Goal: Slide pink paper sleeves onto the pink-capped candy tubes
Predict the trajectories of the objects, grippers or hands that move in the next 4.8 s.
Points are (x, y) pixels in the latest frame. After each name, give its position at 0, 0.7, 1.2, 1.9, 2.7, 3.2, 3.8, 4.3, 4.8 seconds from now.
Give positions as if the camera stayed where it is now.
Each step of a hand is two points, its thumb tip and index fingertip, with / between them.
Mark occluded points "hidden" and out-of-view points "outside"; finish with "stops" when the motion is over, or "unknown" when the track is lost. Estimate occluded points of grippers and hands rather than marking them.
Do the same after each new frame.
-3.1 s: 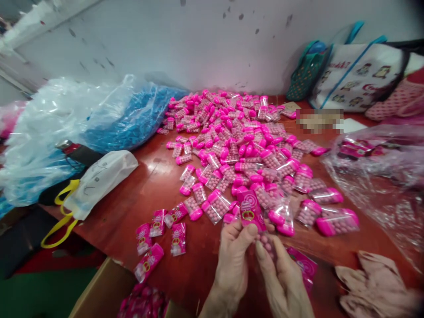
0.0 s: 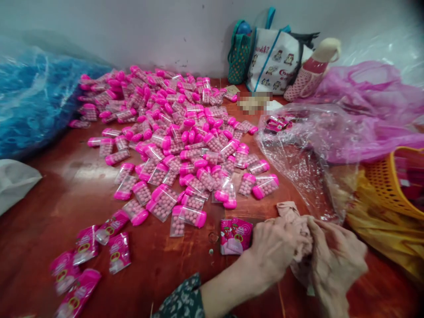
pink-capped candy tube: (266, 186) (266, 186) (266, 186) (266, 186) (266, 186) (266, 186) (266, 186) (266, 186) (250, 204)
pink printed sleeve: hidden hidden hidden (219, 220) (213, 222) (210, 220) (210, 229) (215, 225) (206, 222)
stack of flat pink sleeves: (235, 237) (232, 237) (232, 234) (227, 233) (227, 226) (227, 222) (225, 221) (228, 221) (224, 236)
left hand: (303, 243)/(302, 246) (225, 235)/(226, 231) (233, 237)/(227, 217) (224, 220)/(223, 219) (220, 222)/(216, 222) (216, 223)/(206, 209) (205, 213)/(216, 219) (213, 209)/(216, 216) (197, 202)/(195, 205)
right hand: (317, 224)/(316, 223) (245, 234)/(243, 243) (251, 233)/(249, 240) (231, 231)/(229, 246) (224, 234)/(220, 251) (224, 230)/(217, 244) stops

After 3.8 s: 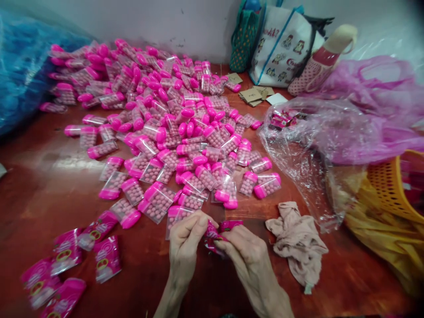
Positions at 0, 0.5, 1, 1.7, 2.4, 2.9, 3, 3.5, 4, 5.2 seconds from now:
pink-capped candy tube: (268, 185) (268, 185) (252, 205) (221, 244) (235, 228) (236, 224) (235, 224) (237, 220) (238, 218) (228, 224)
pink printed sleeve: (212, 235) (217, 230) (208, 228) (198, 221) (199, 223) (207, 221) (206, 220) (207, 212) (213, 207) (208, 197)
stack of flat pink sleeves: (230, 228) (232, 228) (230, 248) stops
left hand: (207, 218)/(219, 225) (215, 213)/(218, 221) (197, 206)/(195, 208) (186, 203)/(184, 205) (186, 204)/(186, 207) (193, 209)/(197, 212) (193, 210)/(197, 211) (214, 214)/(206, 202) (225, 214)/(224, 218) (217, 213)/(214, 206)

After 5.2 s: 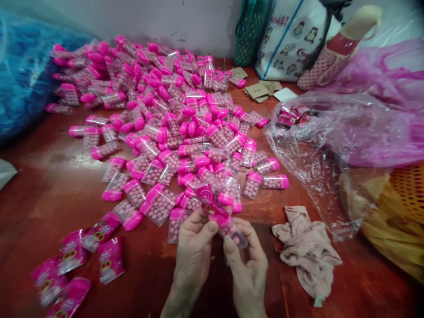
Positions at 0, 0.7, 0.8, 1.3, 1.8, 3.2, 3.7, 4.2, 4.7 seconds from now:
pink-capped candy tube: (231, 231) (226, 224) (224, 226) (226, 231) (232, 234) hidden (215, 242) stops
pink printed sleeve: (211, 202) (247, 196) (246, 200) (258, 214) (265, 213) (232, 230) (212, 213) (219, 224) (215, 226)
left hand: (220, 220)/(217, 211) (228, 235)/(227, 226) (227, 234)/(226, 225) (230, 238)/(230, 228) (236, 241)/(237, 231) (223, 221)/(221, 219) (204, 207)/(202, 208) (210, 213)/(202, 206) (205, 217)/(201, 214)
right hand: (231, 237)/(233, 227) (234, 223)/(234, 214) (234, 223)/(233, 212) (232, 228)/(235, 224) (245, 218)/(245, 220) (225, 246)/(221, 244) (230, 231)/(229, 224) (229, 221)/(231, 241) (226, 225)/(229, 242)

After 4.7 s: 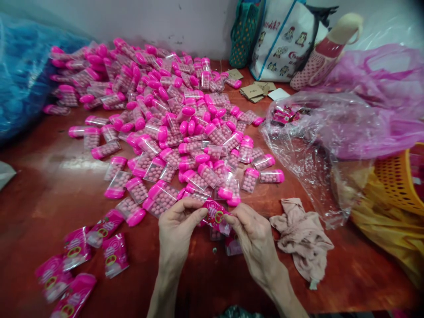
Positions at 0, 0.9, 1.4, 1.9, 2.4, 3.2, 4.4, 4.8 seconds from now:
pink-capped candy tube: (217, 232) (217, 232) (217, 232) (217, 232) (213, 226) (192, 239) (194, 244) (187, 251)
pink printed sleeve: (216, 216) (213, 215) (214, 223) (200, 212) (166, 214) (146, 255) (158, 228) (162, 222)
left hand: (206, 209)/(203, 207) (197, 204)/(202, 205) (208, 217)/(213, 218) (188, 206)/(188, 206) (156, 208)/(155, 208) (128, 256)/(131, 246) (171, 246)/(171, 236) (170, 243)/(178, 229)
right hand: (226, 215)/(230, 231) (226, 217)/(222, 212) (225, 217)/(216, 226) (215, 223)/(218, 217) (215, 233)/(215, 237) (188, 257)/(194, 222) (184, 253)/(186, 247) (185, 255)/(185, 247)

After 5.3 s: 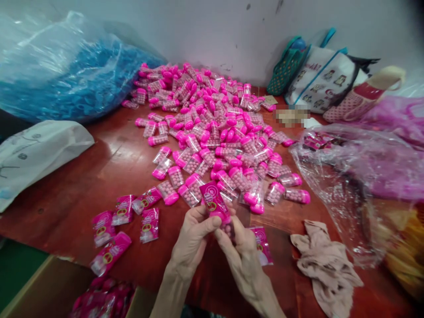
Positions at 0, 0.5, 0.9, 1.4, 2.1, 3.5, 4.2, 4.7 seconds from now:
pink-capped candy tube: (225, 224) (221, 224) (217, 230) (212, 245) (222, 230) (229, 229) (233, 223) (239, 225)
pink printed sleeve: (214, 201) (209, 199) (201, 205) (199, 222) (223, 206) (256, 216) (257, 209) (265, 209)
left hand: (224, 218)/(226, 208) (218, 212)/(223, 206) (210, 208)/(222, 211) (210, 224)/(223, 229) (214, 222)/(226, 228) (228, 233)/(232, 229) (233, 225)/(236, 226) (239, 230)/(240, 224)
right hand: (220, 230)/(216, 218) (214, 234)/(211, 226) (213, 245)/(215, 224) unknown

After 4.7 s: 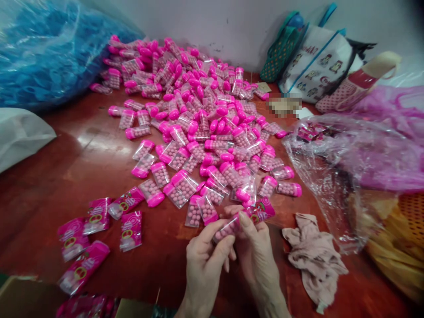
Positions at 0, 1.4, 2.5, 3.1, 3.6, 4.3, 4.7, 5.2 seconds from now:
pink-capped candy tube: (231, 229) (226, 215) (219, 218) (222, 231) (208, 235) (209, 237) (217, 238) (225, 241)
pink printed sleeve: (259, 211) (243, 199) (201, 199) (207, 203) (209, 199) (213, 201) (219, 203) (230, 206)
left hand: (231, 234)/(232, 226) (223, 220)/(226, 225) (204, 202)/(208, 204) (217, 213)/(228, 214) (206, 207)/(218, 229) (209, 209)/(215, 242) (218, 212)/(224, 236) (230, 219)/(230, 238)
right hand: (239, 215)/(233, 214) (238, 213)/(233, 220) (217, 227)/(219, 217) (217, 238)/(215, 215) (229, 230)/(221, 216) (229, 225)/(219, 221) (233, 220)/(227, 222) (242, 208)/(236, 211)

